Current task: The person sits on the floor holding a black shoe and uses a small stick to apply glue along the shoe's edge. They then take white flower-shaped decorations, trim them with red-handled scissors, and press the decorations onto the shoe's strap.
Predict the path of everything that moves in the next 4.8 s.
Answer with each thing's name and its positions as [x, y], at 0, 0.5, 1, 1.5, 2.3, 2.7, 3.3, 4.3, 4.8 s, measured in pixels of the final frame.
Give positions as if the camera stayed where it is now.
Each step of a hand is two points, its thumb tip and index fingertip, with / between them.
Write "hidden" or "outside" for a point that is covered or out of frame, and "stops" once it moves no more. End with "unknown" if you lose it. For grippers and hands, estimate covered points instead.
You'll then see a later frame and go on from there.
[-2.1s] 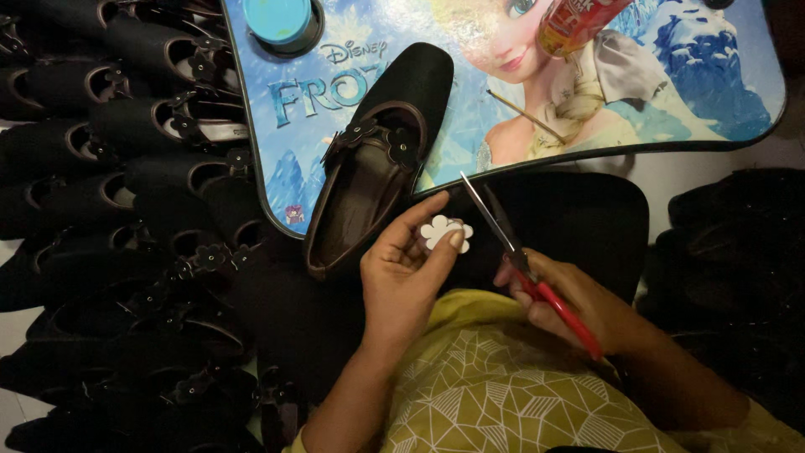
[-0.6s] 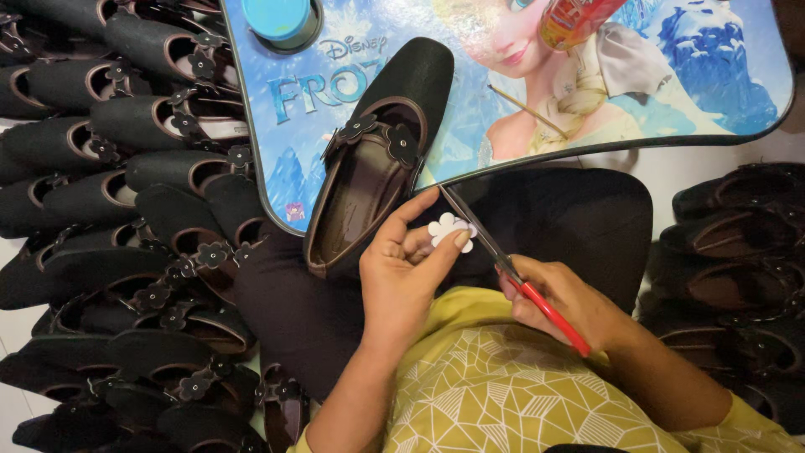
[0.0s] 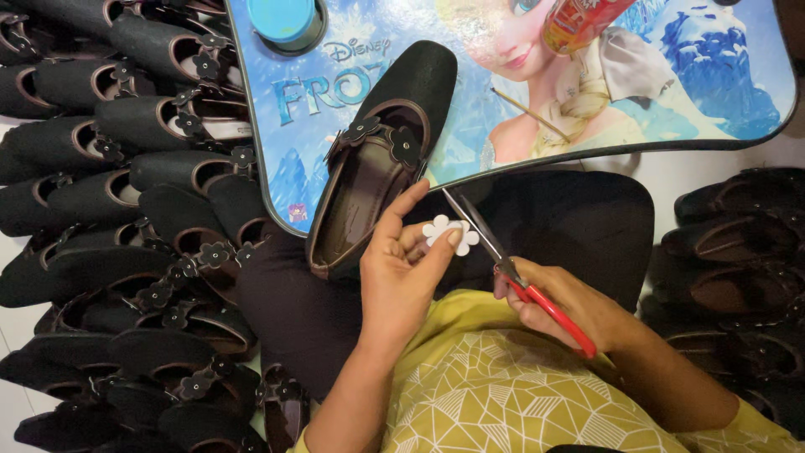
white flower decorations: [450, 234] [450, 236] [451, 236] [450, 237] [458, 246] [463, 245] stops
left hand: [455, 237]/[425, 186] [454, 240]/[422, 186] [457, 239]/[425, 188] [456, 240]/[424, 188] [465, 243]/[454, 206] [465, 235]/[458, 222] stops
right hand: [515, 315]/[507, 297] [514, 320]/[504, 296] [514, 319]/[515, 300] [514, 316]/[521, 302] [514, 317]/[504, 288] [510, 316]/[494, 292] [501, 298]/[478, 285] [498, 298]/[487, 288] [504, 300]/[496, 292]

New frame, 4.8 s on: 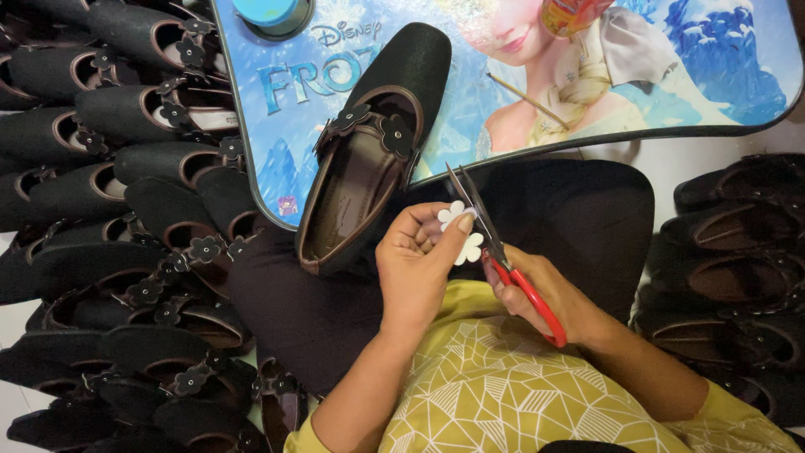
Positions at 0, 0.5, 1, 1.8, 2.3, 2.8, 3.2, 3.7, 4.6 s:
red-handled scissors: [499, 253] [500, 256] [500, 257] [501, 256] [501, 253] [503, 257] [506, 259] [510, 264] [547, 231]
left hand: [464, 220]/[454, 211] [459, 221]/[451, 209] [454, 222]/[449, 207] [458, 224]/[451, 205] [463, 226]/[457, 208] [459, 227]/[448, 196] [460, 230]/[442, 191] [458, 236]/[440, 192] [464, 228]/[454, 197]
right hand: [502, 292]/[493, 283] [505, 295]/[502, 290] [508, 296]/[511, 296] [501, 296]/[495, 285] [504, 292]/[499, 286] [510, 296]/[507, 291] [511, 297]/[508, 291] [511, 303]/[520, 292] [514, 271]/[509, 249]

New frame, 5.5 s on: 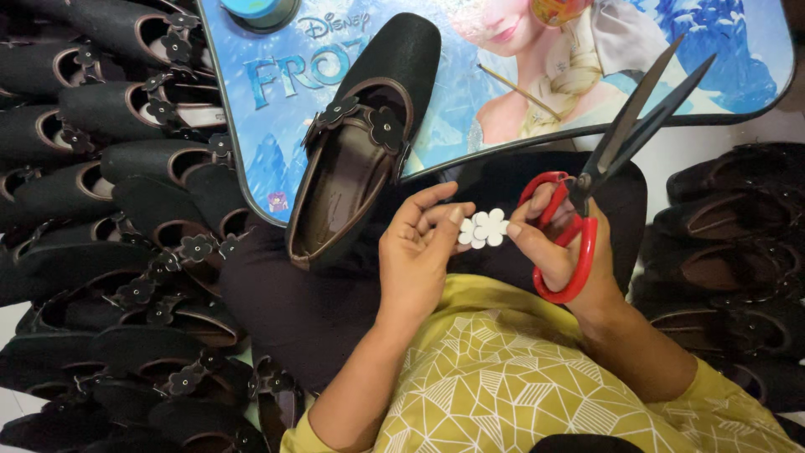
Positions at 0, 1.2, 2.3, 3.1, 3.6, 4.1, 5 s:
red-handled scissors: [586, 186] [570, 201] [604, 197] [573, 202] [513, 254] stops
white flower decorations: [483, 229] [470, 219] [499, 238] [497, 246] [462, 222] stops
left hand: [454, 212]/[454, 188] [465, 221]/[442, 174] [470, 239]/[382, 227] [486, 250]/[426, 178] [461, 227]/[418, 167] [461, 232]/[426, 175] [462, 233]/[428, 177]
right hand: [514, 231]/[535, 209] [534, 233]/[532, 216] [520, 245]/[542, 220] [514, 247]/[522, 235] [508, 295]/[494, 275] [504, 296]/[500, 279] [505, 294]/[513, 289]

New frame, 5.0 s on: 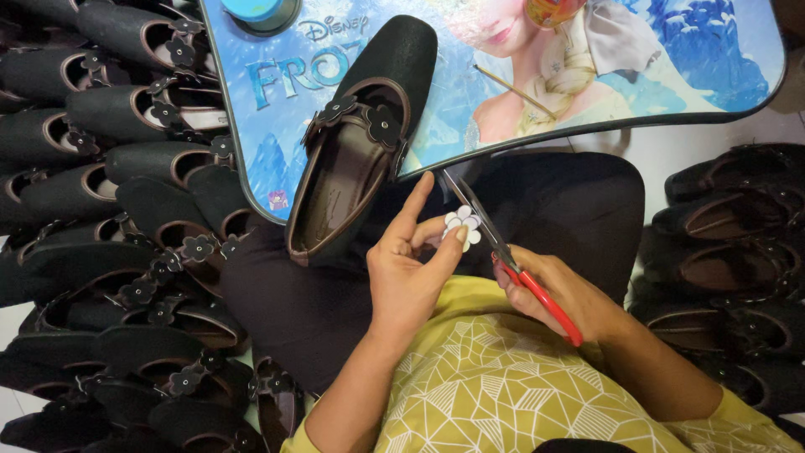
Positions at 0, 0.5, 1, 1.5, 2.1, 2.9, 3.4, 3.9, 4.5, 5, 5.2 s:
white flower decorations: [462, 228] [461, 227] [460, 228] [456, 228] [455, 224] [466, 228] [467, 229] [462, 231] [455, 233] [459, 243] [457, 244]
left hand: [460, 233]/[426, 177] [460, 233]/[425, 177] [459, 232]/[425, 176] [454, 234]/[430, 178] [450, 227]/[450, 198] [463, 233]/[458, 206] [464, 234]/[458, 209] [459, 234]/[456, 207] [453, 233]/[438, 209] stops
right hand: [504, 294]/[512, 290] [507, 296]/[511, 289] [505, 295]/[518, 291] [509, 297]/[515, 290] [506, 292]/[496, 275] [496, 285]/[485, 274] [494, 286]/[491, 274] [495, 286]/[499, 281] stops

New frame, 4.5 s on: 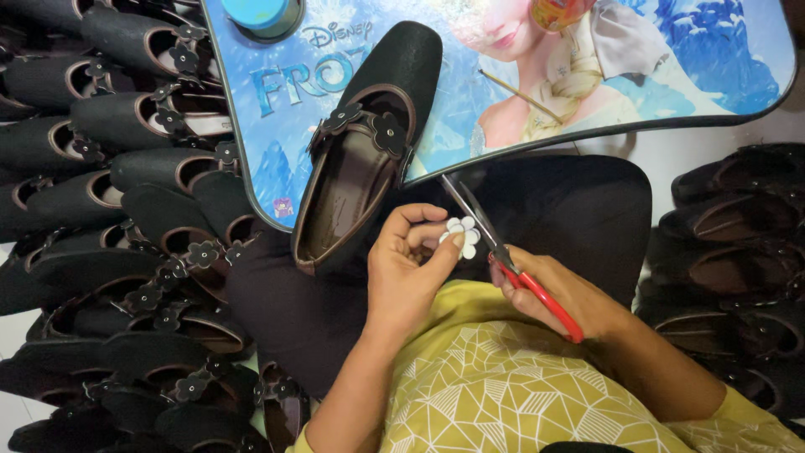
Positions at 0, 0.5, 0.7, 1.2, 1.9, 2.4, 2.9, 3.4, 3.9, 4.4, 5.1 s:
red-handled scissors: [504, 257] [502, 260] [502, 262] [504, 264] [505, 266] [506, 268] [510, 275] [509, 276] [510, 276] [517, 245] [505, 255]
white flower decorations: [460, 237] [465, 247] [462, 249] [462, 251] [463, 253] [461, 255] [458, 260] [458, 261] [457, 261] [460, 224] [466, 241]
left hand: [459, 237]/[443, 213] [462, 250]/[443, 219] [461, 251]/[442, 218] [461, 253]/[442, 218] [463, 255]/[445, 218] [461, 256]/[435, 234] [458, 260]/[430, 246] [457, 262]/[429, 247] [457, 262]/[429, 248] [457, 231]/[434, 212] [462, 243]/[444, 216]
right hand: [507, 297]/[507, 287] [505, 303]/[500, 287] [507, 305]/[503, 289] [508, 307]/[506, 292] [512, 309]/[513, 297] [518, 312]/[518, 297] [518, 317]/[527, 298] [521, 317]/[530, 299] [521, 316]/[530, 299] [523, 275]/[500, 271] [509, 297]/[506, 284]

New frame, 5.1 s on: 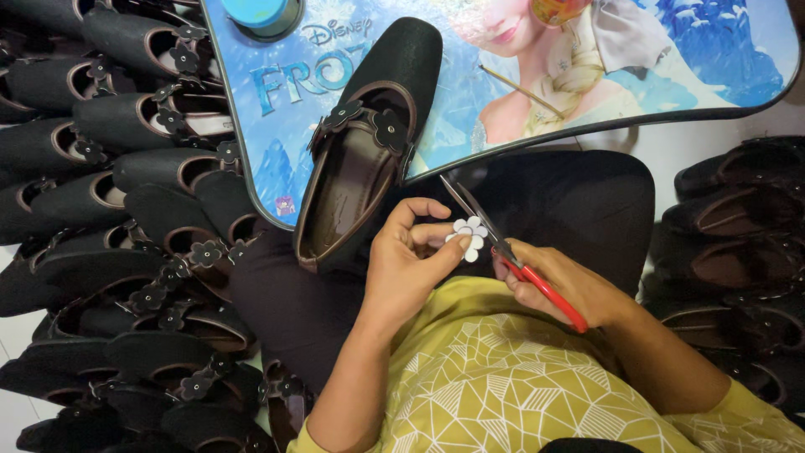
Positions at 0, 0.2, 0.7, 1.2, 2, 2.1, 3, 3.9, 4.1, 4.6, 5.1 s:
red-handled scissors: [507, 252] [507, 253] [509, 254] [512, 257] [520, 257] [519, 257] [517, 258] [520, 264] [522, 265] [549, 231] [591, 194]
white flower decorations: [468, 238] [467, 239] [467, 241] [464, 245] [472, 243] [471, 244] [471, 247] [468, 253] [464, 255] [454, 209] [418, 175]
left hand: [463, 240]/[445, 213] [462, 243]/[444, 214] [461, 243]/[444, 215] [460, 247]/[447, 216] [469, 245]/[453, 212] [469, 247]/[451, 217] [468, 249]/[451, 218] [464, 255]/[449, 226] [463, 255]/[442, 236] [450, 218]/[424, 189] [411, 181]/[401, 156]
right hand: [511, 294]/[508, 280] [510, 291]/[512, 282] [513, 292]/[518, 285] [515, 296]/[526, 286] [527, 301]/[528, 283] [524, 301]/[528, 282] [524, 305]/[531, 285] [527, 307]/[536, 289] [528, 311]/[539, 289] [542, 267]/[542, 258] [569, 235]/[591, 205]

